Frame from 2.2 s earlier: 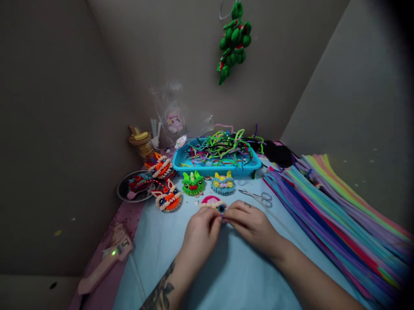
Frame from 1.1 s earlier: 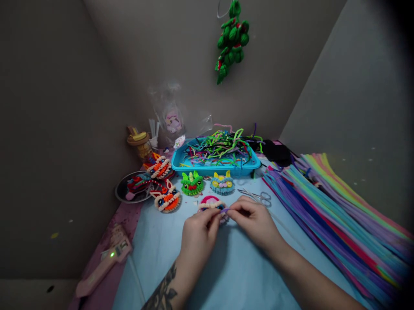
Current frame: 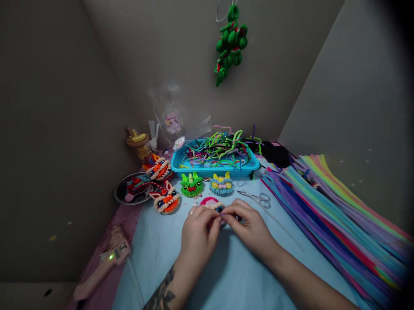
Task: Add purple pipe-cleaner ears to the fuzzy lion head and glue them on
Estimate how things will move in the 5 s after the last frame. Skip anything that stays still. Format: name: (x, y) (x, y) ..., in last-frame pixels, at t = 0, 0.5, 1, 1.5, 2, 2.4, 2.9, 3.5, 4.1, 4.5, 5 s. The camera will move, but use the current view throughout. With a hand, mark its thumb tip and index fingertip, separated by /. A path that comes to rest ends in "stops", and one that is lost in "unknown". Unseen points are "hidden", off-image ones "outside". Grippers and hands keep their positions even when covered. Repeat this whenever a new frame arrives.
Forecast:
purple pipe-cleaner ear: (222, 218) (224, 218) (223, 219) (225, 219) (227, 219) (228, 219) (228, 222) (225, 220) (231, 233) (228, 228) (231, 238)
left hand: (217, 218)/(222, 219) (222, 221)/(224, 224) (223, 220)/(229, 224) (223, 220)/(228, 231) (222, 217)/(226, 214) (221, 214)/(222, 214) (225, 218)/(226, 225) (226, 220)/(223, 229) (231, 232)/(229, 240) (227, 227)/(226, 235) (231, 236)/(230, 246)
right hand: (224, 214)/(221, 219) (226, 212)/(225, 219) (224, 214)/(224, 220) (227, 213)/(223, 211) (229, 209)/(229, 217) (229, 208)/(231, 216) (227, 209)/(229, 217) (231, 207)/(226, 206) (232, 227)/(230, 222) (234, 221)/(225, 213) (232, 235)/(230, 232)

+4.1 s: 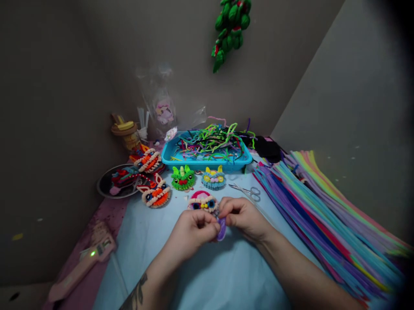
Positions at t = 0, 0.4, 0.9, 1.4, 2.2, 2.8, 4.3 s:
purple pipe-cleaner ear: (221, 228) (218, 222) (221, 233) (216, 219) (220, 227) (216, 213) (215, 210)
left hand: (221, 227)/(219, 235) (217, 222)/(216, 230) (221, 231)/(220, 240) (213, 220)/(214, 228) (225, 221)/(217, 225) (213, 214)/(213, 220) (210, 211)/(212, 214)
right hand: (223, 222)/(221, 217) (225, 215)/(216, 208) (222, 230)/(220, 227) (215, 216)/(215, 218) (218, 214)/(219, 220) (216, 209)/(214, 214) (217, 205)/(215, 207)

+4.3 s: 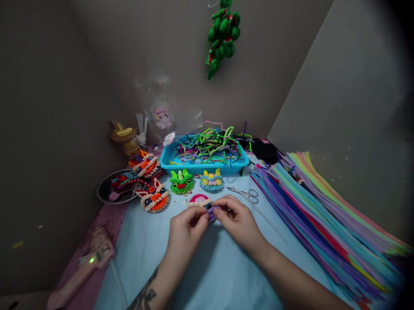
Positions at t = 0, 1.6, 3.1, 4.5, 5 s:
purple pipe-cleaner ear: (212, 214) (214, 226) (208, 237) (209, 233) (215, 224)
pink hot glue gun: (87, 266) hidden (202, 295) (204, 303) outside
right hand: (215, 208)/(212, 210) (218, 221)/(219, 225) (212, 234)/(212, 235) (214, 231)/(213, 231) (220, 221)/(217, 220)

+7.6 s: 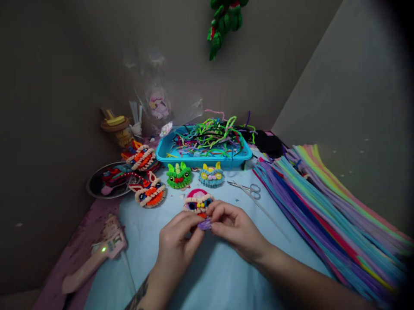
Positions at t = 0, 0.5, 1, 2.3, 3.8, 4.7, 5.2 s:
purple pipe-cleaner ear: (205, 225) (205, 224) (202, 214) (207, 216) (210, 214) (210, 216) (212, 218)
left hand: (203, 223)/(208, 223) (203, 224)/(208, 225) (202, 217)/(200, 225) (209, 222)/(208, 227) (204, 216)/(204, 221) (205, 219)/(206, 226) (206, 222)/(208, 228)
right hand: (210, 227)/(215, 224) (210, 225)/(216, 222) (209, 216)/(211, 209) (215, 213)/(211, 216) (216, 215)/(213, 212) (218, 215)/(213, 217) (221, 217)/(216, 221)

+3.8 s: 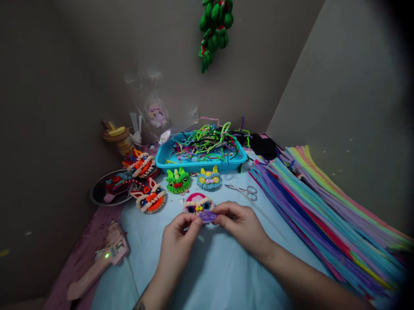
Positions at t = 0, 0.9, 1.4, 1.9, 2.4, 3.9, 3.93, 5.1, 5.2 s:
purple pipe-cleaner ear: (208, 217) (208, 219) (210, 221) (209, 222) (211, 226) (213, 231) stops
left hand: (202, 219)/(202, 223) (203, 222)/(205, 229) (204, 224)/(207, 230) (204, 227)/(207, 232) (203, 230)/(207, 234) stops
right hand: (214, 217)/(211, 215) (215, 218)/(211, 220) (218, 219)/(213, 223) (218, 222)/(213, 226) (221, 231)/(214, 228) (228, 240)/(216, 235) stops

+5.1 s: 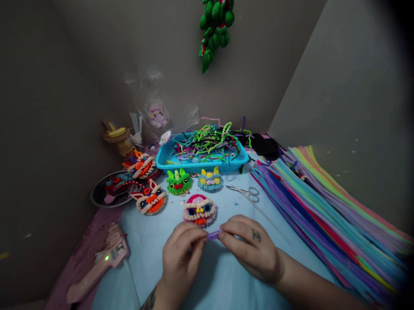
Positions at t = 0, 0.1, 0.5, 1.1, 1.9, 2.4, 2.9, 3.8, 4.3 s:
purple pipe-cleaner ear: (213, 235) (213, 235) (213, 236) (214, 239) (210, 224) (209, 225) (207, 219) (196, 206) (189, 197)
left hand: (202, 237)/(208, 240) (203, 236)/(209, 239) (203, 237)/(209, 239) (202, 238)/(208, 238) (204, 232)/(207, 235) (203, 230)/(207, 235) (200, 222)/(202, 229) (178, 232)/(175, 218) (98, 263)/(106, 248)
right hand: (230, 245)/(217, 239) (230, 245)/(217, 240) (230, 246)/(217, 240) (229, 245)/(218, 245) (219, 227)/(212, 227) (218, 226)/(211, 226) (215, 214)/(214, 213) (202, 197)/(199, 203) (190, 187)/(190, 192)

